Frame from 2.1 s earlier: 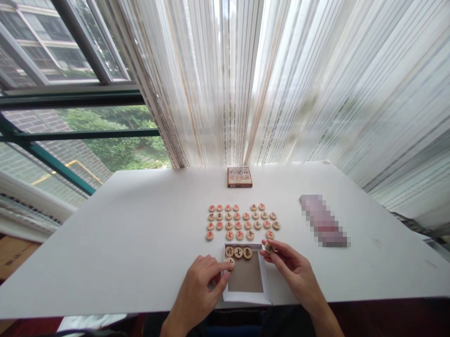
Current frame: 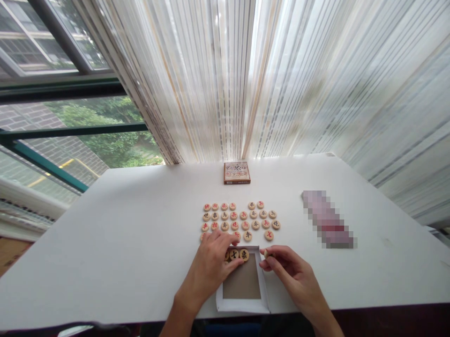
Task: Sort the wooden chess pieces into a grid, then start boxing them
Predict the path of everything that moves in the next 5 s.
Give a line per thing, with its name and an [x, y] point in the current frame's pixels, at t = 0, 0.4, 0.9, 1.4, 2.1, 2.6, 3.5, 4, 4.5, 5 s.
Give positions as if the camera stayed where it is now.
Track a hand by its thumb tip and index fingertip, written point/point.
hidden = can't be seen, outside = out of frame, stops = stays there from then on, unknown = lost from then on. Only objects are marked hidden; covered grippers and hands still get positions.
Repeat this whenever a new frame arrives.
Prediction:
round wooden chess piece with black character: [268, 254] [267, 254] [268, 255] [269, 254] [255, 268] [234, 271] stops
left hand: [240, 259]/[239, 246] [242, 259]/[241, 245] [249, 259]/[254, 254] [245, 260]/[249, 252] [222, 276]/[226, 269] [222, 276]/[225, 274] [221, 275]/[225, 275] [222, 275]/[226, 270] [218, 273]/[223, 272] [212, 267]/[216, 268]
right hand: [269, 259]/[266, 253] [269, 259]/[265, 252] [268, 260]/[266, 252] [268, 261]/[267, 251] [254, 273]/[249, 267] [237, 270]/[233, 275] [239, 272]/[232, 273] [247, 268]/[237, 267] [266, 267]/[260, 262] [277, 254]/[274, 249]

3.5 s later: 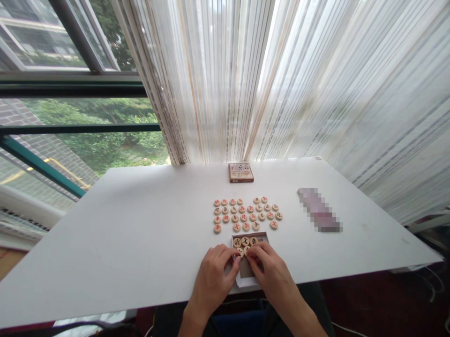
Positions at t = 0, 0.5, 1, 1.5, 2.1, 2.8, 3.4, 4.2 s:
left hand: [238, 258]/[241, 258] [239, 257]/[242, 253] [237, 255]/[240, 255] [231, 250]/[233, 253] [231, 251]/[234, 252] [231, 253]/[234, 254] [234, 255]/[233, 261] [227, 248]/[229, 256]
right hand: [253, 255]/[246, 257] [259, 251]/[251, 251] [278, 246]/[272, 243] [283, 238]/[279, 235] [284, 237]/[280, 236] [285, 240]/[298, 258] [288, 242]/[303, 263] [290, 240]/[285, 243]

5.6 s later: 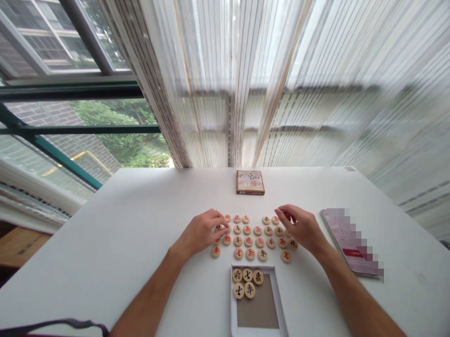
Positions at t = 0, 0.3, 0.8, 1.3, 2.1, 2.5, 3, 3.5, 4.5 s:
round wooden chess piece with black character: [218, 227] [218, 227] [219, 228] [220, 228] [246, 236] [247, 237] [246, 233] [249, 236] [249, 239]
left hand: [227, 231]/[229, 229] [228, 231]/[229, 230] [228, 231]/[227, 229] [228, 229]/[227, 229] [243, 242]/[246, 238] [246, 244]/[249, 233] [246, 242]/[249, 229] [246, 242]/[253, 230] [247, 246]/[254, 236]
right hand: [278, 212]/[277, 216] [276, 215]/[275, 219] [275, 215]/[275, 219] [275, 216]/[275, 220] [249, 241]/[247, 234] [251, 237]/[249, 234] [251, 238]/[249, 232] [250, 239]/[249, 232] [251, 236]/[250, 240]

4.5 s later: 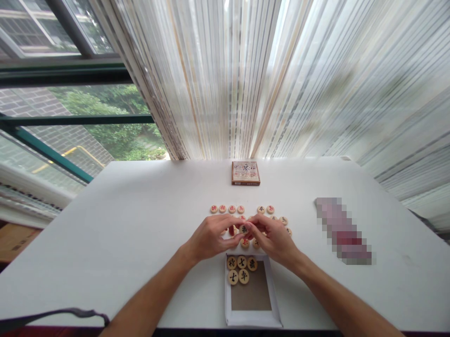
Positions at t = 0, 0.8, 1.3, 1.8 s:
left hand: [242, 235]/[249, 225] [241, 233]/[244, 220] [246, 236]/[241, 228] [246, 234]/[239, 232]
right hand: [246, 225]/[245, 229] [245, 234]/[242, 221] [243, 237]/[240, 231] [241, 239]/[241, 236]

